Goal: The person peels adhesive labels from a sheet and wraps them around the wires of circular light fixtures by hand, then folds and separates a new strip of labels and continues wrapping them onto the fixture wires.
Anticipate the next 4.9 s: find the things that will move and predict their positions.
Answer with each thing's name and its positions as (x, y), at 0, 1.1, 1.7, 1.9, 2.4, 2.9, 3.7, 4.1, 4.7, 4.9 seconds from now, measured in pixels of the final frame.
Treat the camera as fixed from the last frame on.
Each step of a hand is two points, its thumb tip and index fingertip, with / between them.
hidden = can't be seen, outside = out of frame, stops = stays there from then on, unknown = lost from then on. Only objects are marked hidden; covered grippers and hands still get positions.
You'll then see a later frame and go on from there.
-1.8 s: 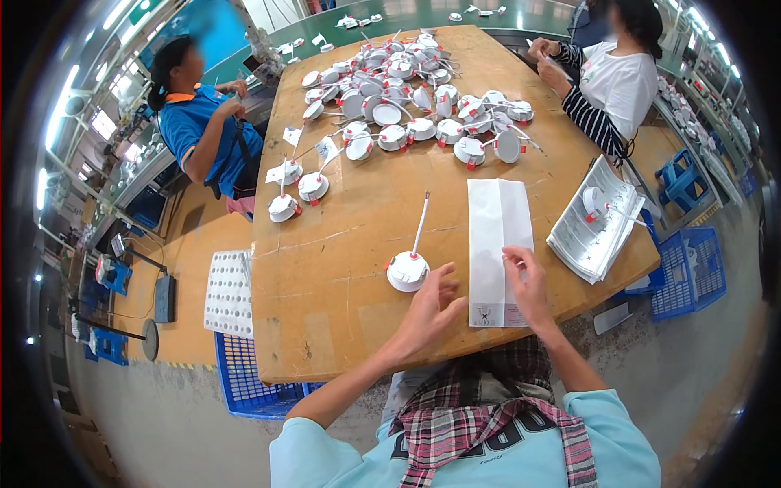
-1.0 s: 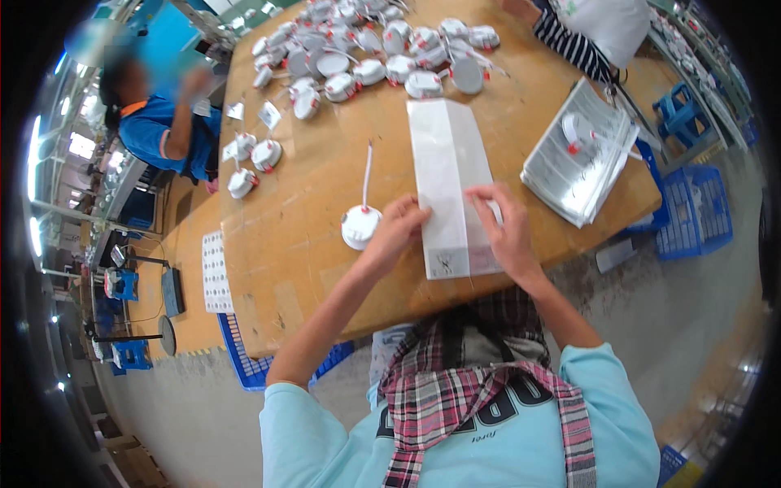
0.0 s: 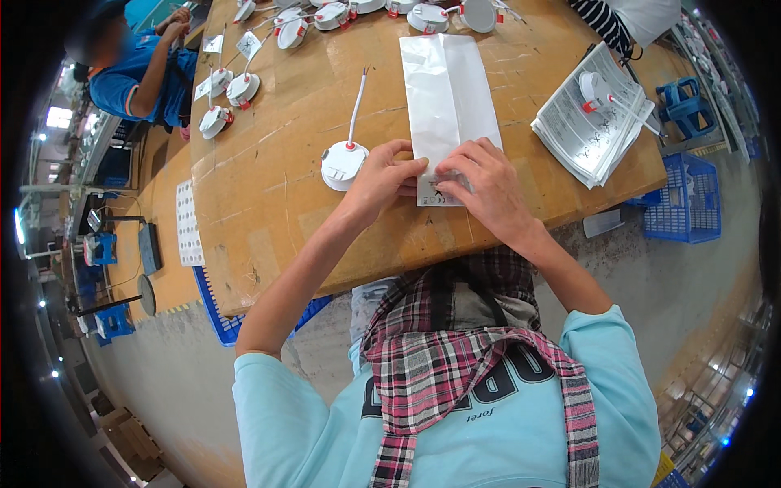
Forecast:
round white light fixture with red clips and wire: (345, 165) (345, 165) (345, 165) (345, 165) (345, 165) (358, 209) stops
long white label backing sheet: (451, 120) (457, 112) (483, 156) stops
silver printed adhesive label: (451, 192) (456, 194) (611, 141) (462, 166) (423, 130) (390, 162) (363, 168) (356, 145) stops
left hand: (428, 160)/(426, 151) (441, 159)/(441, 150) (451, 192)/(422, 155) (471, 193)/(447, 149) (412, 155)/(383, 126) (377, 208)/(324, 165) (350, 163)/(350, 162) (344, 142)/(347, 142) stops
right hand: (445, 188)/(449, 174) (460, 182)/(462, 173) (613, 84)/(612, 73) (464, 137)/(460, 112) (461, 140)/(464, 137) (428, 147)/(433, 145) (393, 153)/(404, 146) (389, 136)/(393, 134) (394, 132)/(394, 124) (392, 132)/(394, 125)

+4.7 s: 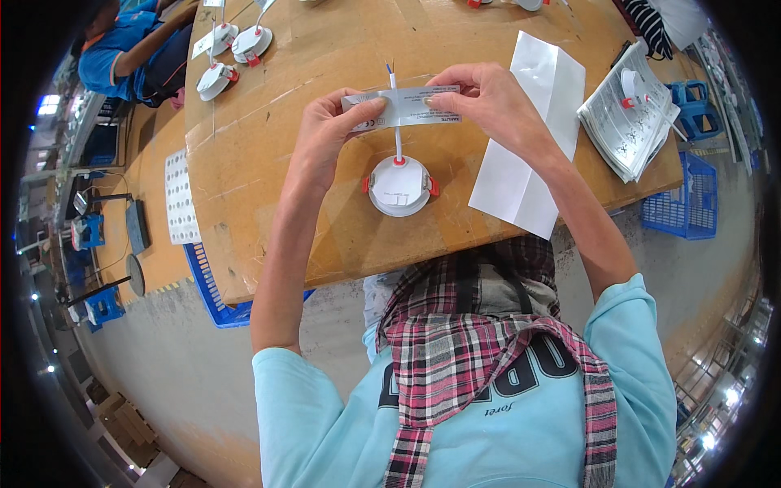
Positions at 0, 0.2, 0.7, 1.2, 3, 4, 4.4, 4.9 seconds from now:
round white light fixture with red clips and wire: (399, 185) (399, 185) (399, 185) (399, 185) (409, 176) (407, 162) (432, 154) (450, 164)
silver printed adhesive label: (402, 107) (402, 108) (400, 106) (400, 109) (444, 91) (407, 73) (419, 96) (427, 117)
left hand: (377, 104)/(378, 105) (378, 103)/(379, 105) (375, 99)/(380, 101) (380, 103)/(385, 103) (411, 128)/(430, 143) (423, 132)/(425, 126) (437, 133)/(430, 118) (453, 144)/(444, 132)
right hand: (436, 100)/(433, 91) (435, 100)/(434, 93) (434, 101)/(431, 90) (439, 102)/(438, 88) (450, 67)/(446, 66) (468, 87)/(470, 77) (452, 73)/(450, 62) (446, 87)/(445, 75)

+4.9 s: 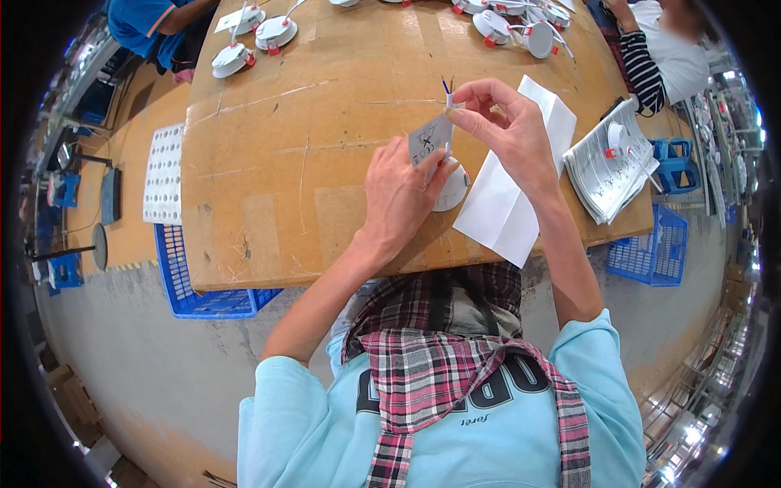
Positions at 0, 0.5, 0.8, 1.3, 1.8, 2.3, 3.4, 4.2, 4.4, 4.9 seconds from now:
silver printed adhesive label: (430, 138) (447, 140) (454, 142) (461, 131) (455, 121) stops
left hand: (447, 168)/(441, 155) (416, 145)/(417, 132) (430, 88)/(443, 84) (446, 111)/(449, 111) (437, 107)/(441, 110) (434, 108)/(435, 113) unknown
right hand: (455, 113)/(456, 103) (466, 116)/(468, 109) (472, 119)/(477, 114) (480, 118)/(486, 112) (476, 115)/(482, 106) (477, 110)/(486, 106) (480, 107)/(482, 102) (478, 107)/(476, 105) (478, 112)/(477, 106) (474, 126)/(475, 109)

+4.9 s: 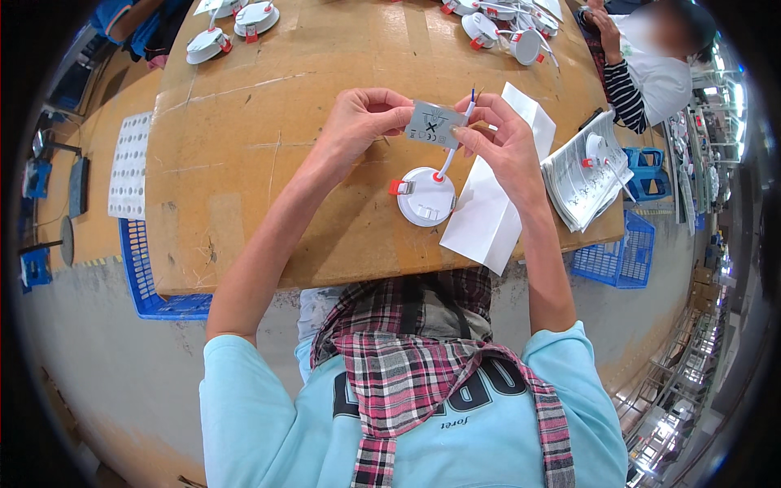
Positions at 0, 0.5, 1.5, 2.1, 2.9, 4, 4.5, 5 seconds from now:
silver printed adhesive label: (436, 124) (438, 125) (430, 124) (430, 125) (431, 124) (448, 132) (452, 129) (441, 120)
left hand: (413, 109)/(413, 116) (417, 113)/(417, 116) (412, 110)/(414, 114) (411, 110)/(414, 116) (409, 111)/(414, 115) (447, 130)/(443, 131) (442, 123)/(437, 125) (426, 112)/(423, 115)
right hand: (455, 130)/(457, 112) (454, 128)/(460, 112) (445, 122)/(455, 115) (445, 123)/(453, 119) (442, 121)/(452, 118) (455, 131)/(451, 147) (450, 149)/(458, 147) (467, 123)/(482, 110)

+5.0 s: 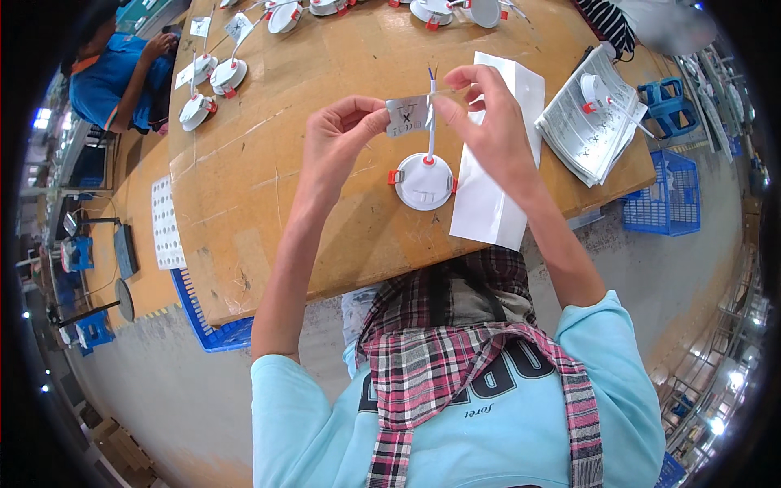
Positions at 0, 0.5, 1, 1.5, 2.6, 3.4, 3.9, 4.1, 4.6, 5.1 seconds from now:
round white light fixture with red clips and wire: (423, 182) (422, 179) (423, 182) (422, 170) (425, 171) (423, 166) (426, 170) (427, 171) (429, 168) (424, 174)
silver printed adhesive label: (408, 115) (399, 112) (402, 114) (395, 102) (395, 113) (392, 106) (395, 109) (395, 110) (404, 104) (401, 108)
left hand: (388, 113)/(390, 115) (377, 107)/(380, 110) (376, 109)/(381, 108) (389, 112)/(384, 113) (390, 110)/(390, 110) (370, 105)/(375, 107) (370, 107)/(377, 109) (369, 107)/(377, 110) (352, 104)/(367, 99) (384, 106)/(393, 113)
right hand: (431, 109)/(446, 90) (404, 96)/(416, 93) (405, 104)/(421, 99) (410, 112)/(418, 108) (404, 115)/(417, 109) (392, 94)/(404, 94) (397, 97)/(409, 99) (395, 98)/(405, 99) (404, 95)/(413, 96) (416, 84)/(414, 89)

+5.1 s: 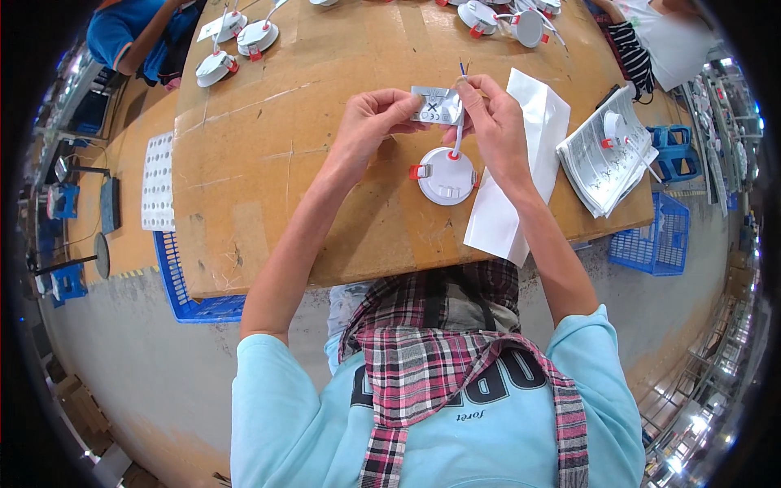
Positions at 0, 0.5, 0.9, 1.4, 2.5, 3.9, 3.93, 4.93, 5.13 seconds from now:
round white light fixture with red clips and wire: (445, 176) (446, 175) (443, 179) (430, 164) (401, 221) (421, 200) (422, 198) (275, 50) (275, 50)
long white label backing sheet: (519, 167) (519, 167) (519, 167) (519, 167) (519, 167) (519, 167) (519, 167) (455, 197) (440, 202)
silver printed adhesive label: (436, 106) (428, 105) (428, 109) (436, 93) (455, 140) (433, 109) (435, 110) outside outside
left hand: (420, 100)/(425, 109) (424, 99)/(426, 107) (418, 96)/(420, 104) (405, 86)/(416, 91) (412, 157)/(431, 176) (437, 163)/(442, 163) (434, 159)/(438, 158) (450, 164)/(422, 120) (421, 172)/(406, 158)
right hand: (457, 86)/(451, 90) (453, 98)/(449, 100) (452, 100)/(448, 104) (459, 96)/(456, 98) (457, 115)/(441, 124) (453, 119)/(449, 128) (457, 116)/(451, 125) (460, 218)/(463, 187) (451, 229)/(448, 203)

